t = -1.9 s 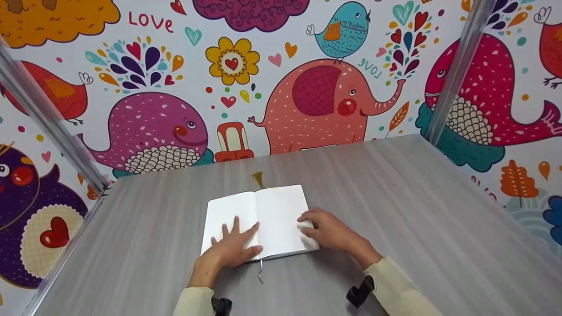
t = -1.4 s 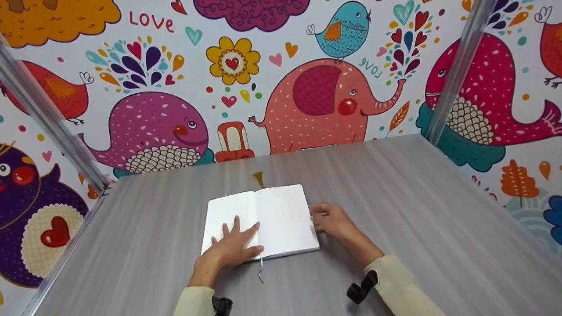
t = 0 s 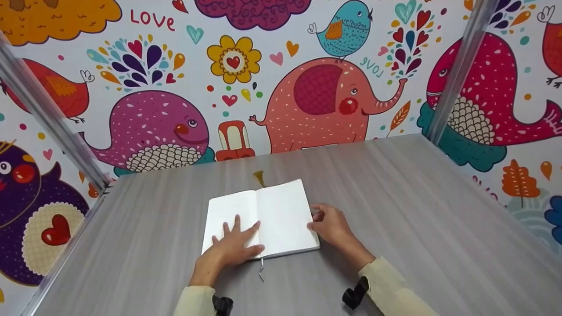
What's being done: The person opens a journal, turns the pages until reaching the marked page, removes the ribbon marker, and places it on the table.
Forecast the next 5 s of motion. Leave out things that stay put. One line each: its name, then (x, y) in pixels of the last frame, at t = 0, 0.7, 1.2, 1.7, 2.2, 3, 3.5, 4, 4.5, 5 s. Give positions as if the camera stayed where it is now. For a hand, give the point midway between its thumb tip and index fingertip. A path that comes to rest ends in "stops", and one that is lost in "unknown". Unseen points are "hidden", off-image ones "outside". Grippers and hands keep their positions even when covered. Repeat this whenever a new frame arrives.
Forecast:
right hand: (309, 221) (296, 244) (297, 249) (298, 250) (298, 244) (302, 215) (308, 208) (305, 213) stops

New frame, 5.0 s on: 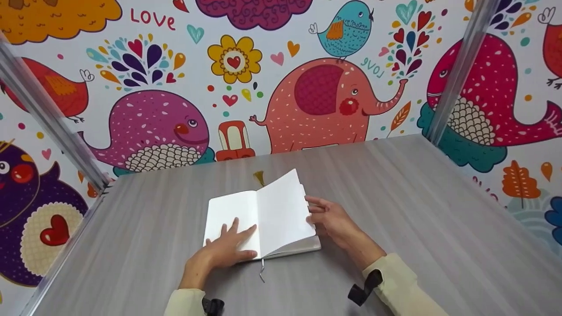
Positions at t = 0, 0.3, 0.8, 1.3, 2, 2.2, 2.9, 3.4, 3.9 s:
left hand: (254, 243) (247, 245) (236, 248) (227, 247) (221, 240) (213, 233) (205, 217) (226, 229) (231, 242)
right hand: (305, 213) (304, 211) (295, 207) (282, 209) (254, 229) (249, 235) (242, 248) (245, 258) (260, 261)

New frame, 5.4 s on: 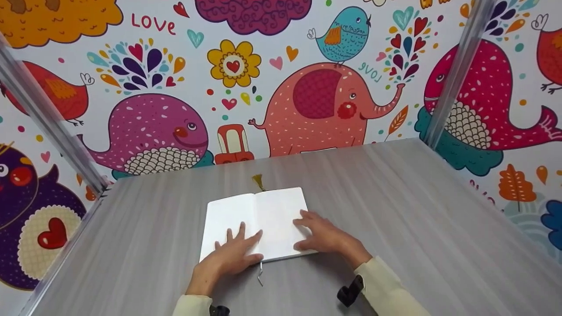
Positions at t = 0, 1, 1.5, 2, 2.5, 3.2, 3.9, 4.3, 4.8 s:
right hand: (295, 238) (301, 229) (305, 223) (300, 229) (293, 242) (294, 250) (297, 239) (302, 217) (306, 208)

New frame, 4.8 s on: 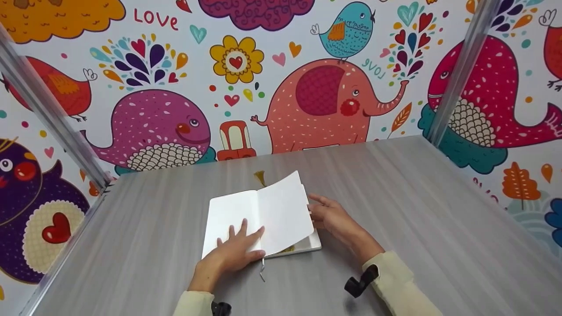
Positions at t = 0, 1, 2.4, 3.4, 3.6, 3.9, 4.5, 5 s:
right hand: (308, 205) (305, 211) (284, 206) (253, 227) (249, 235) (246, 248) (250, 263) (253, 263)

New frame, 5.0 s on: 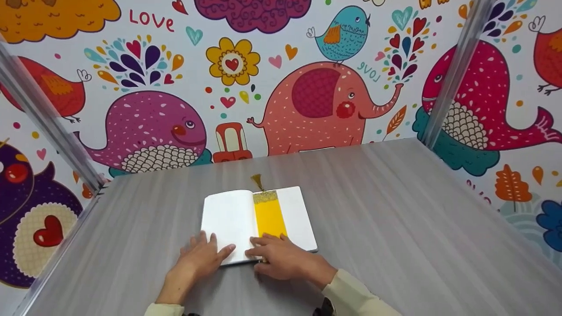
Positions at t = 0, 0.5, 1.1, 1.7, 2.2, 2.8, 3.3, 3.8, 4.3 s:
yellow bookmark with gold tassel: (270, 221) (270, 221) (274, 222) (276, 223) (277, 222) (275, 221) (276, 220) (275, 218) (284, 204)
left hand: (223, 245) (235, 244) (244, 247) (244, 247) unknown
right hand: (249, 266) (258, 263) (274, 237) (283, 231) (284, 231) (285, 231) (286, 228) (283, 222) (296, 209)

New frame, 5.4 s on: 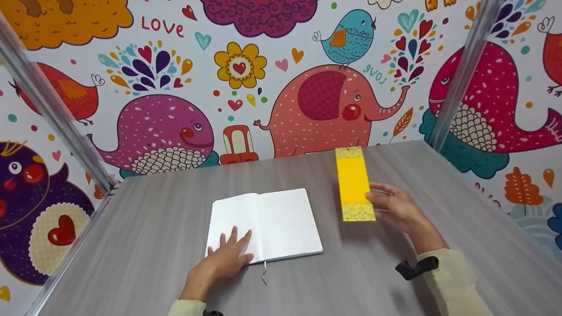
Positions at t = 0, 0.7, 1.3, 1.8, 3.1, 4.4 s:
yellow bookmark with gold tassel: (354, 183) (385, 186) (388, 203) stops
left hand: (251, 247) (251, 247) (251, 247) (250, 247) (230, 237) (221, 214)
right hand: (366, 192) (396, 197) (400, 210) (400, 215) (339, 214) (308, 227)

